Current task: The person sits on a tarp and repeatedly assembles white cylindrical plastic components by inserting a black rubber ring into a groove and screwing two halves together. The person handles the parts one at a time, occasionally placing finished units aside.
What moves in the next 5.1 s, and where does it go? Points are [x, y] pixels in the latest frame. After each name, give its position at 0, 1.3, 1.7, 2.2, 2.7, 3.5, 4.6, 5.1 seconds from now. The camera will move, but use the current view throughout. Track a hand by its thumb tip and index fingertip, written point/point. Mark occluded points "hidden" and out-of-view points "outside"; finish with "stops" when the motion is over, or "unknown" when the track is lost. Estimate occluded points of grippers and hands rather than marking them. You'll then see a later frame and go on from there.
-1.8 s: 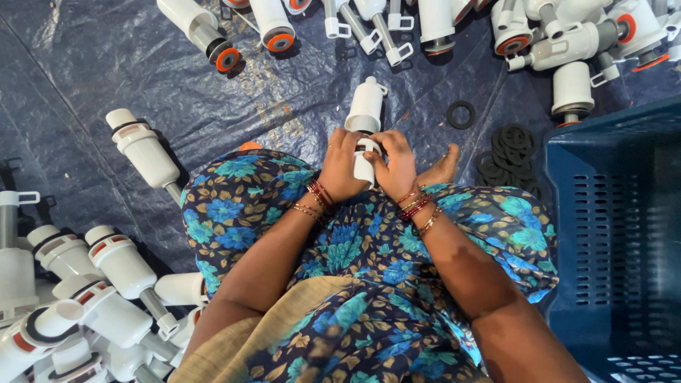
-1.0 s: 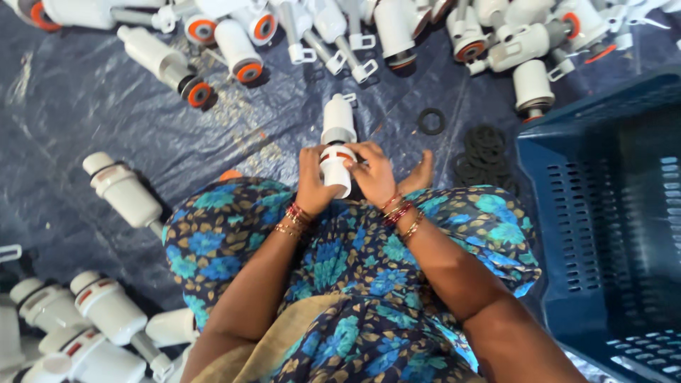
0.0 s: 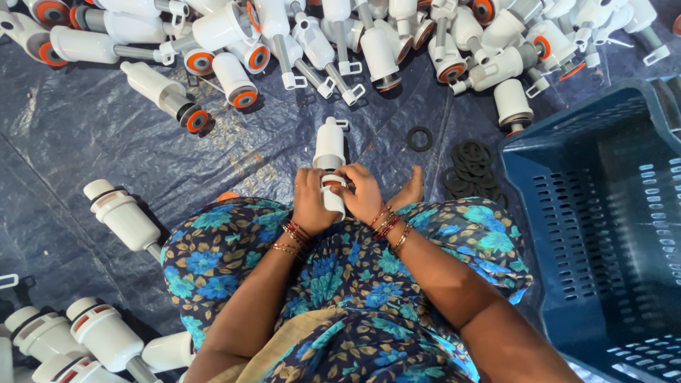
left hand: [335, 203]/[322, 171] [333, 178]/[330, 175] [324, 175]/[324, 183] [323, 177]/[323, 190] [318, 174]/[323, 190] [328, 177]/[323, 163] [345, 169]/[338, 153] [338, 172]/[339, 158]
right hand: [330, 188]/[336, 172] [339, 172]/[341, 171] [340, 169]/[344, 178] [339, 180]/[340, 188] [335, 178]/[337, 185] [340, 178]/[339, 159] [344, 168]/[341, 156] [338, 181]/[342, 160]

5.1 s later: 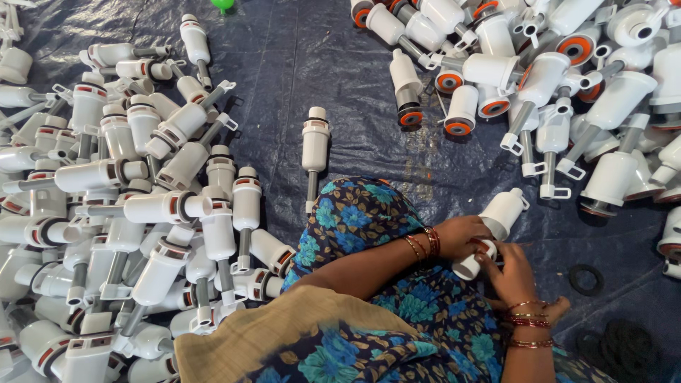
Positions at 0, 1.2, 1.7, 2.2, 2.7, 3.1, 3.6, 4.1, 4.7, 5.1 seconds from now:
left hand: [486, 248]/[496, 238] [484, 255]/[493, 238] [469, 254]/[476, 242] [470, 253]/[477, 242] [468, 254]/[476, 242] [465, 255]/[474, 243] [459, 258]/[475, 249] [481, 243]/[484, 224] [485, 231]/[483, 217] [486, 226]/[484, 213]
right hand: [477, 254]/[493, 241] [479, 253]/[494, 243] [470, 257]/[485, 244] [471, 256]/[483, 243] [468, 254]/[486, 237] [468, 257]/[485, 242] [462, 259]/[482, 251] [476, 248]/[497, 241] [490, 244]/[497, 230] [496, 241]/[499, 231]

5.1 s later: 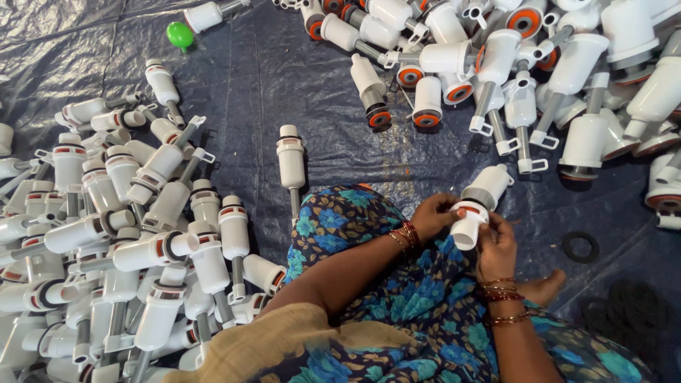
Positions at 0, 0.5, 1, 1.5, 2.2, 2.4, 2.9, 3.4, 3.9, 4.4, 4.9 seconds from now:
white plastic flush valve assembly: [478, 203] [473, 207] [474, 202] [470, 210] [471, 213] [466, 213] [469, 217] [468, 221] [475, 205] [473, 211] [470, 215]
left hand: [469, 210]/[466, 198] [468, 234]/[470, 217] [465, 225]/[468, 207] [458, 242]/[463, 231] [462, 249]/[463, 234] [457, 244]/[455, 223] [459, 246]/[463, 232] [454, 252]/[460, 241] [470, 224]/[467, 206] [466, 233]/[470, 218] [458, 237]/[463, 226]
right hand: [482, 222]/[484, 212] [464, 231]/[475, 221] [473, 230]/[483, 215] [455, 240]/[469, 228] [454, 243]/[464, 230] [454, 242]/[464, 227] [462, 247]/[469, 233] [456, 251]/[468, 238] [472, 231]/[482, 221] [466, 236]/[477, 224] [463, 244]/[472, 230]

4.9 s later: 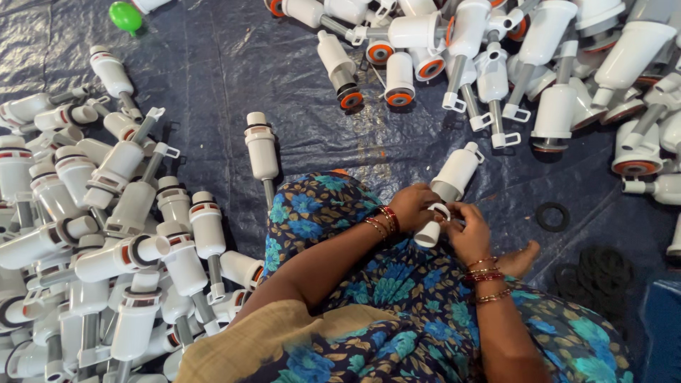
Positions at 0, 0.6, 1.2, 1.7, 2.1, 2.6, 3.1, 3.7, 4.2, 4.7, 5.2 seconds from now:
white plastic flush valve assembly: [447, 191] [444, 195] [449, 184] [441, 176] [449, 165] [464, 156] [467, 160] [454, 191] stops
left hand: [436, 214]/[440, 203] [428, 218]/[433, 208] [438, 238]/[439, 192] [432, 210]/[434, 194] [432, 208]/[440, 191] [436, 218]/[448, 202] [433, 219]/[447, 208] [441, 214]/[443, 191] [445, 234]/[435, 186] [440, 245]/[441, 194] [437, 247]/[436, 198]
right hand: [441, 221]/[450, 206] [433, 222]/[445, 212] [450, 217]/[457, 203] [451, 217]/[457, 199] [451, 218]/[461, 198] [451, 219]/[476, 200] [455, 221]/[465, 202] [452, 213]/[462, 201] [452, 209]/[462, 197] [446, 213]/[455, 200] [443, 217]/[449, 199]

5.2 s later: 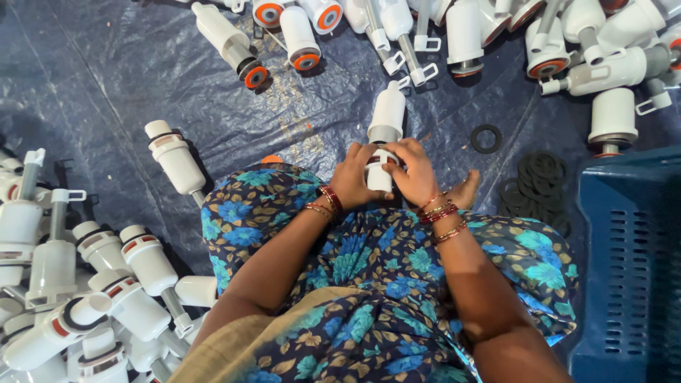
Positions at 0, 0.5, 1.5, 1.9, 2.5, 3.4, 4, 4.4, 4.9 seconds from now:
white plastic flush valve assembly: [384, 135] [382, 132] [345, 181] [365, 169] [378, 162] [387, 178] [395, 172] [396, 190] [386, 159]
left hand: [388, 199]/[375, 150] [389, 189]/[380, 139] [284, 186]/[316, 166] [343, 161]/[350, 140] [374, 144]/[369, 135] [391, 170]/[381, 153] [405, 171]/[387, 143] [403, 189]/[397, 164] [390, 153]/[372, 125]
right hand: [385, 167]/[386, 148] [380, 156]/[381, 140] [369, 205]/[377, 166] [375, 196]/[387, 155] [381, 189]/[396, 143] [384, 202]/[390, 159] [383, 194]/[401, 149] [382, 216]/[393, 166] [383, 201]/[377, 140]

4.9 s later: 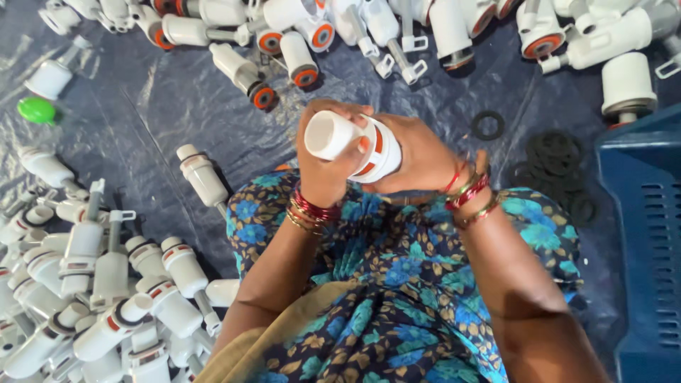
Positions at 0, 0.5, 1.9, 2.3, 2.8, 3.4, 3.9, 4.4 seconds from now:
white plastic flush valve assembly: [367, 148] [366, 132] [360, 138] [367, 169] [363, 139] [355, 141] [358, 158] [362, 150]
left hand: [364, 140]/[344, 116] [372, 120]/[358, 96] [362, 130]/[347, 102] [368, 171]/[373, 132] [364, 127]/[351, 107] [347, 118]/[335, 109] [359, 148]/[351, 128] [367, 137]/[351, 115]
right hand: [374, 190]/[362, 134] [361, 169]/[363, 119] [346, 170]/[352, 127] [364, 204]/[349, 159] [353, 168]/[362, 121] [348, 160]/[366, 118] [356, 194]/[351, 144] [355, 182]/[355, 134]

